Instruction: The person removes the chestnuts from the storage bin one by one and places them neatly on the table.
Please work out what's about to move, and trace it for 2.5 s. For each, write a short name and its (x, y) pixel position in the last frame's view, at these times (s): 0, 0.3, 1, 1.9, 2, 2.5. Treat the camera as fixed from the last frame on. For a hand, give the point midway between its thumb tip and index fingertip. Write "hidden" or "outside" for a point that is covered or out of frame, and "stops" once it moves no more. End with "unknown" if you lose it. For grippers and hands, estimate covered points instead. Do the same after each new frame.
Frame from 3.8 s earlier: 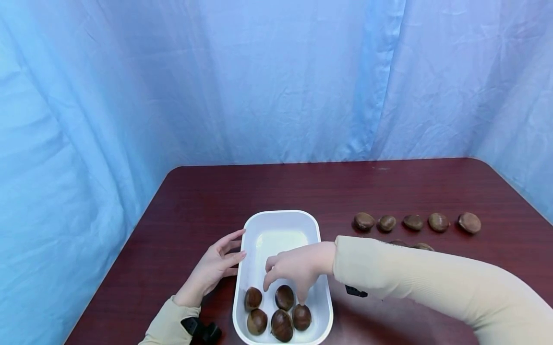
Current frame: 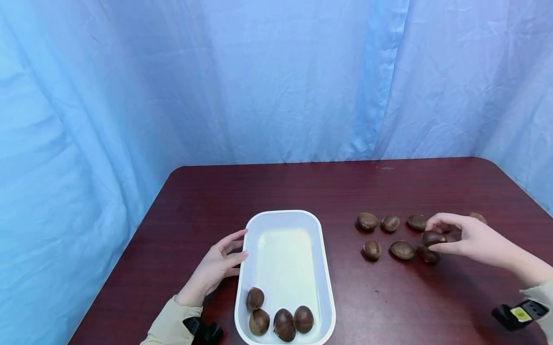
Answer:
brown chestnut: (434, 239) (454, 241) (455, 254) stops
right hand: (430, 239) (448, 241) (452, 253) (461, 242) (462, 239) (441, 232)

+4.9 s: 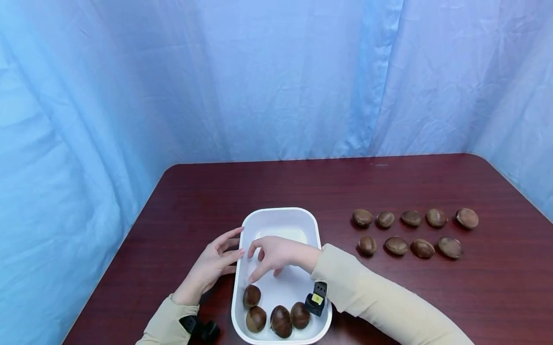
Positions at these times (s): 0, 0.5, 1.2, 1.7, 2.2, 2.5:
brown chestnut: (251, 296) (251, 296) (251, 279) (256, 259) (256, 244) (261, 228)
right hand: (254, 268) (255, 277) (255, 276) (256, 271) (256, 248) (260, 233)

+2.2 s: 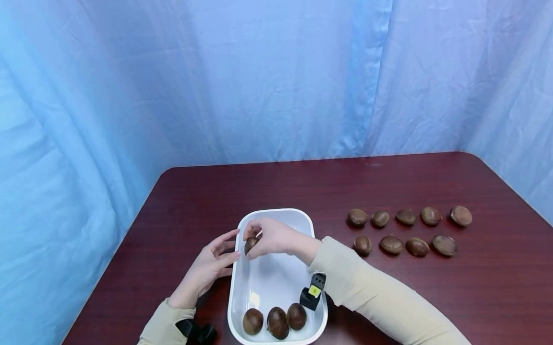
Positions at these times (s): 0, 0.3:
brown chestnut: (251, 245) (256, 230)
right hand: (252, 249) (256, 234)

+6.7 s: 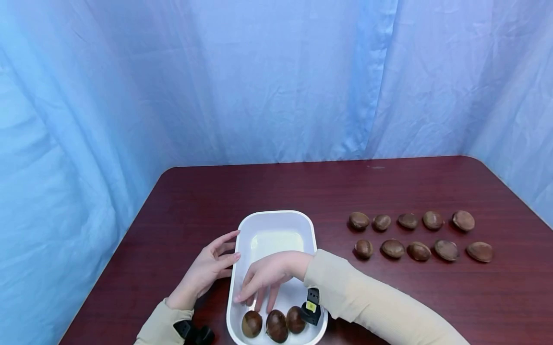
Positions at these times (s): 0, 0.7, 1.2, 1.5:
brown chestnut: (251, 324) (263, 335) (260, 334) (253, 311)
dark brown chestnut: (276, 326) (289, 330) (296, 330) (296, 331)
right hand: (246, 300) (250, 320) (261, 333) (257, 320)

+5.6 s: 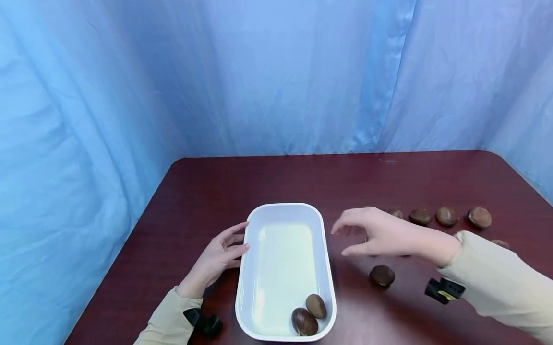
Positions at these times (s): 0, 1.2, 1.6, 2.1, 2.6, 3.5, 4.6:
brown chestnut: (316, 306) (316, 306) (314, 306) (309, 300) (294, 276) (338, 240) (419, 278)
right hand: (340, 246) (306, 296) (311, 305) (319, 302) (298, 282) (336, 242) (414, 276)

